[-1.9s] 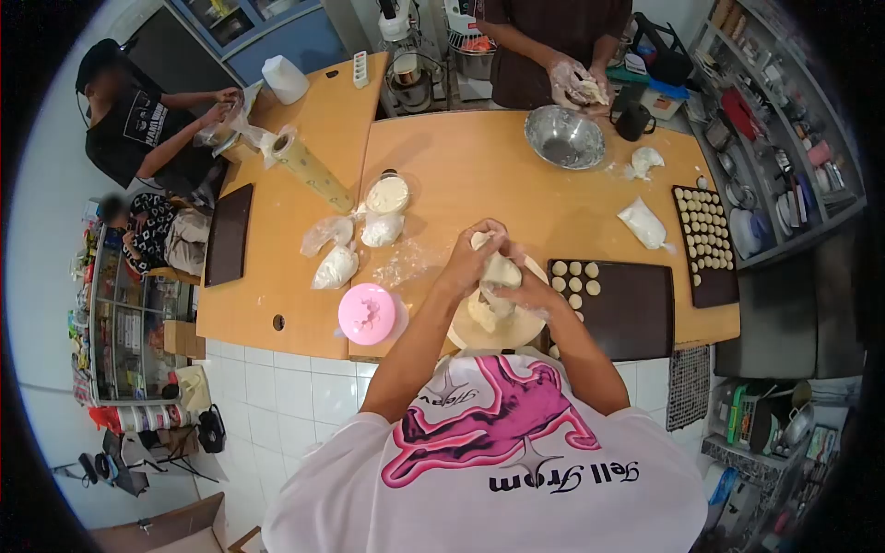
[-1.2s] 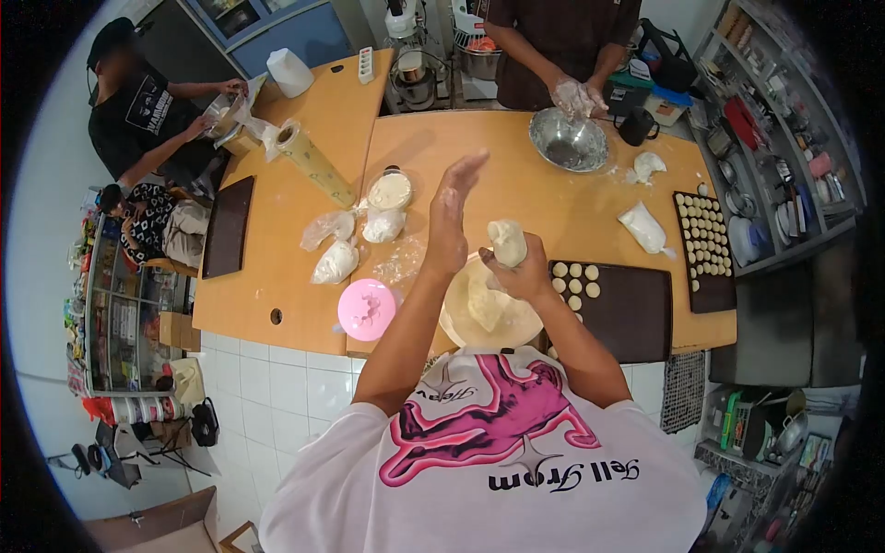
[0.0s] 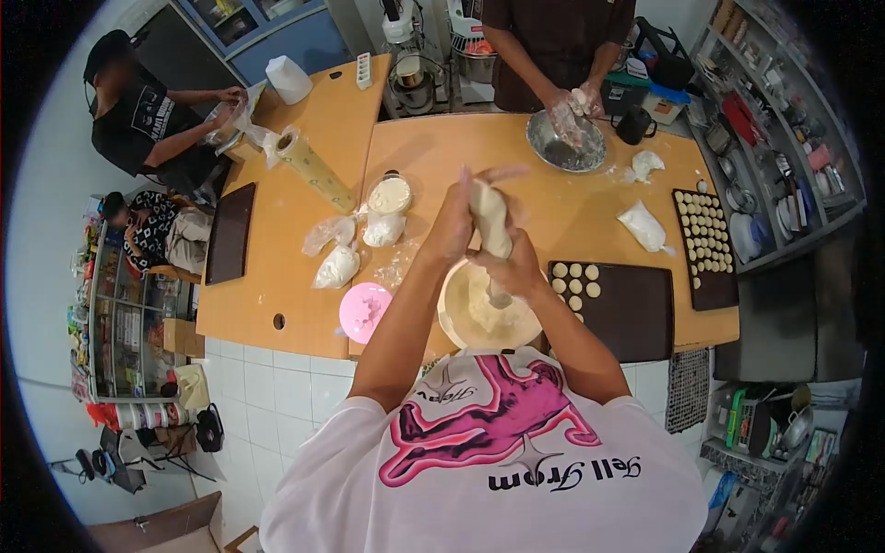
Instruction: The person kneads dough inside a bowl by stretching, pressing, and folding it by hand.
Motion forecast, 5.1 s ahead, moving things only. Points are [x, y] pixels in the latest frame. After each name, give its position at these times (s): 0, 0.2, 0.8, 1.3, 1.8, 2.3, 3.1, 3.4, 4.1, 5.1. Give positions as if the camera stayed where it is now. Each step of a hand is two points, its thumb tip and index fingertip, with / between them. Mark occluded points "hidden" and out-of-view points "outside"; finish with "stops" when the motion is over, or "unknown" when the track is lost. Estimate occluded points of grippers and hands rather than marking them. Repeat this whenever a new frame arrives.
large lump of pale dough: [494, 232] [512, 229] [512, 241] [497, 230] [514, 246] [500, 238] [501, 243] [496, 253] [510, 252] [526, 250]
left hand: [454, 161]/[512, 176] [428, 176]/[461, 148] [514, 288]/[511, 285] [524, 273]/[511, 243] [517, 304]/[522, 255] [530, 270]/[527, 253] [517, 288]/[510, 277] [525, 309]/[519, 280] [514, 318]/[510, 285] [513, 321]/[510, 306]
right hand: [469, 255]/[475, 244] [493, 254]/[494, 237] [494, 220]/[495, 217] [471, 220]/[469, 214] [507, 213]/[499, 217] [494, 214]/[488, 234] [522, 182]/[498, 213] [513, 190]/[489, 225] [543, 180]/[514, 211] [589, 174]/[545, 211]

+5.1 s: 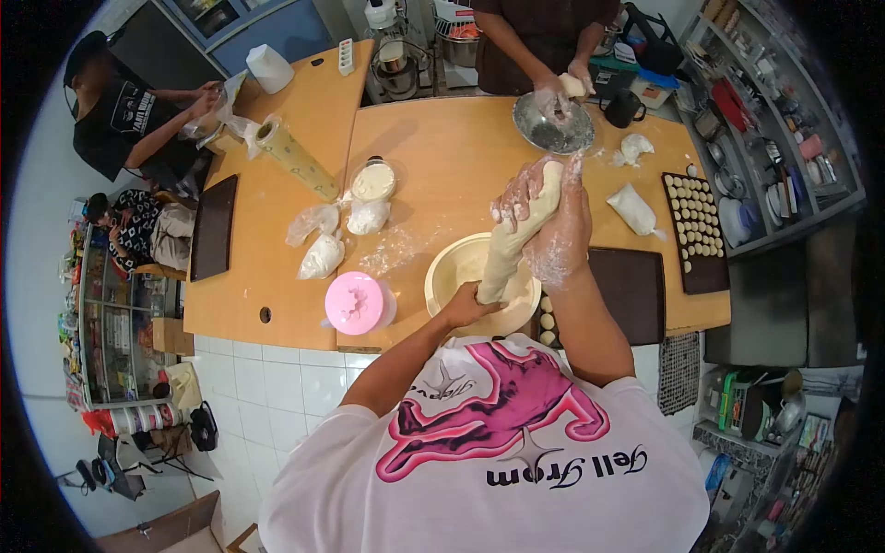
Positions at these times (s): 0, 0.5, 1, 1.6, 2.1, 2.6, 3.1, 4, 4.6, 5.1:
large lump of pale dough: [516, 235] [531, 230] [503, 263] [484, 266] [488, 256] [488, 246] [473, 226] [454, 220] [438, 226] [466, 226]
left hand: [503, 307]/[500, 292] [495, 296]/[492, 287] [453, 290]/[440, 253] [469, 246]/[481, 252] [496, 280]/[494, 238] [481, 253]/[475, 216] [495, 227]/[490, 220] [384, 122]/[411, 139] [370, 139]/[399, 152] [400, 147]/[447, 143]
right hand: [584, 155]/[538, 194] [610, 146]/[568, 175] [539, 225]/[535, 207] [471, 283]/[476, 247] [477, 245]/[483, 238] [541, 185]/[523, 195] [481, 238]/[521, 163] [473, 298]/[469, 273] [472, 311]/[463, 285] [486, 294]/[470, 276]

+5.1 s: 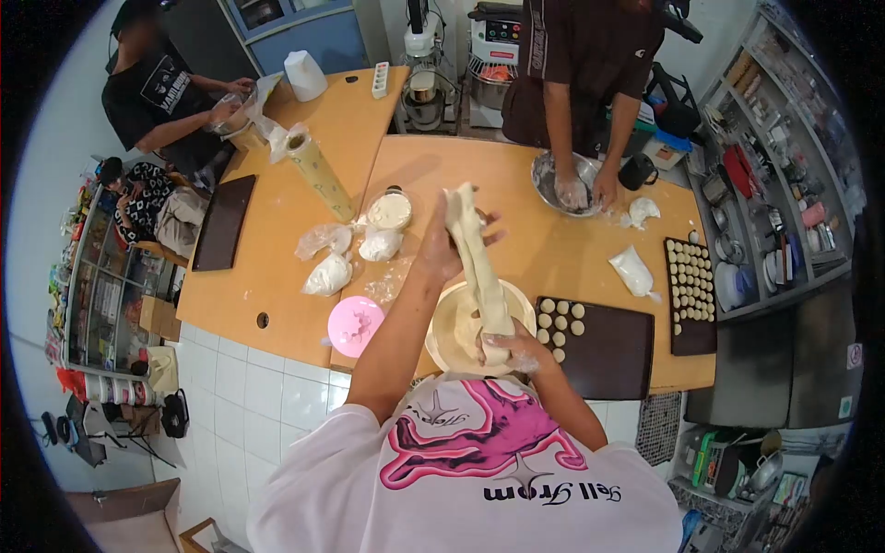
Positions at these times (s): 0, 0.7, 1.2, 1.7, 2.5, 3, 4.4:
large lump of pale dough: [480, 274] [485, 280] [501, 336] [488, 316] [497, 323] [489, 301] [501, 305]
left hand: [433, 191]/[475, 193] [503, 236]/[489, 228] [520, 366]/[537, 332] [496, 286]/[494, 271] [508, 285]/[499, 294] [494, 247]/[490, 263] [511, 264]/[502, 263]
right hand: [489, 339]/[475, 319] [498, 352]/[499, 328] [546, 309]/[499, 306] [476, 342]/[479, 292] [497, 352]/[487, 304] [474, 331]/[477, 309] [485, 342]/[483, 308]

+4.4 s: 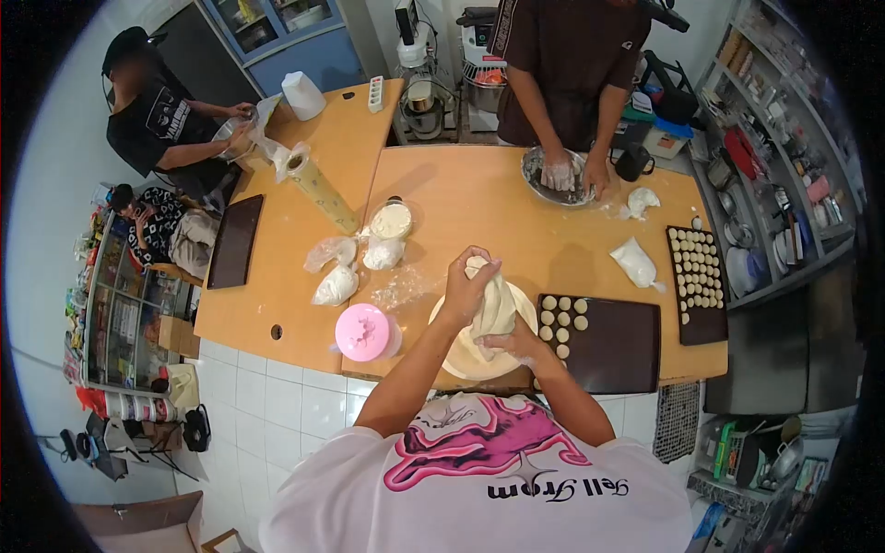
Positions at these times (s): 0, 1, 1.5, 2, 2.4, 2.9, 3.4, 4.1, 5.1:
left hand: [498, 262]/[490, 262] [506, 282]/[482, 268] [496, 282]/[486, 273] [481, 272]/[492, 269] [484, 268]/[484, 263] [494, 274]/[492, 271] [505, 276]/[502, 259] [486, 268]/[482, 252] [501, 283]/[501, 280]
right hand: [478, 339]/[477, 308] [479, 331]/[488, 307] [485, 352]/[489, 306] [497, 346]/[485, 318] [487, 332]/[499, 298] [502, 331]/[496, 303] [486, 338]/[490, 305] [517, 287]/[488, 285] [494, 332]/[506, 284]

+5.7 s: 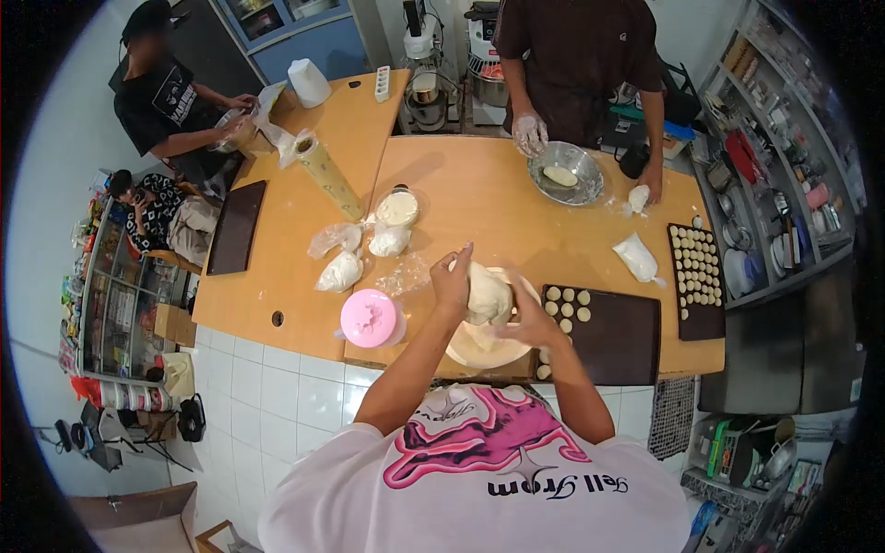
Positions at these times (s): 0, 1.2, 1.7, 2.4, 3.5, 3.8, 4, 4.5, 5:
large lump of pale dough: [487, 296] [504, 294] [502, 300] [503, 290] [514, 293] [513, 291] [508, 291] [495, 290] [484, 285]
left hand: [465, 244]/[471, 268] [513, 286]/[492, 273] [502, 272]/[499, 277] [522, 279]/[493, 259] [514, 261]/[495, 247] [518, 276]/[493, 254] [517, 274]/[494, 263] [494, 250]/[489, 257] [465, 226]/[470, 244]
right hand: [490, 325]/[498, 271] [491, 320]/[511, 279] [507, 331]/[489, 297] [498, 322]/[511, 287] [498, 320]/[509, 283] [509, 309]/[518, 281] [505, 313]/[517, 286] [500, 326]/[513, 304] [494, 324]/[501, 300]

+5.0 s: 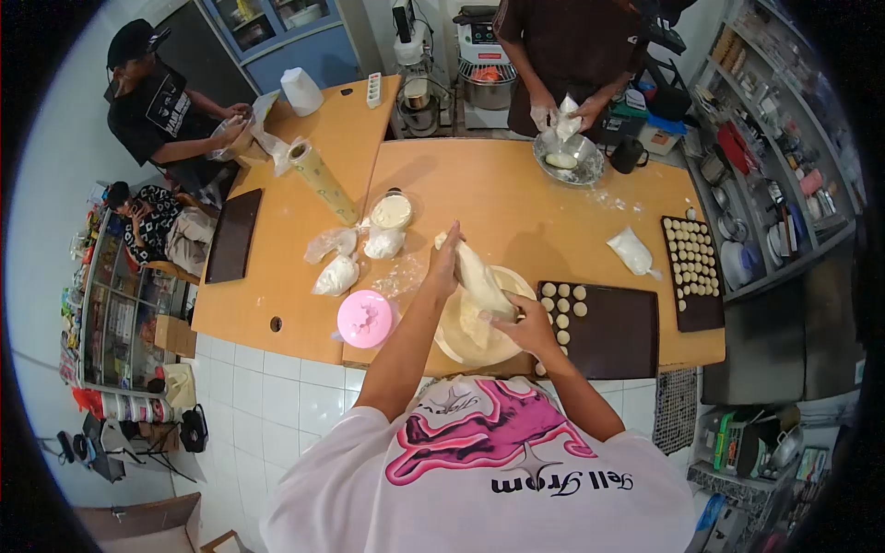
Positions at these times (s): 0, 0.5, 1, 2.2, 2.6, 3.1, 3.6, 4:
large lump of pale dough: [477, 281] [487, 281] [506, 276] [504, 290] [489, 304] [474, 292] [514, 281] [524, 259]
left hand: [456, 224]/[462, 242] [466, 214]/[487, 242] [479, 245]/[500, 242] [464, 269]/[499, 262] [486, 275]/[485, 281] [458, 238]/[456, 245] [515, 284]/[508, 250] [424, 278]/[443, 253]
right hand: [489, 318]/[494, 295] [481, 324]/[486, 283] [503, 293]/[503, 271] [485, 303]/[501, 272] [478, 327]/[489, 291] [482, 327]/[490, 304] [548, 273]/[511, 270] [526, 251]/[525, 249]

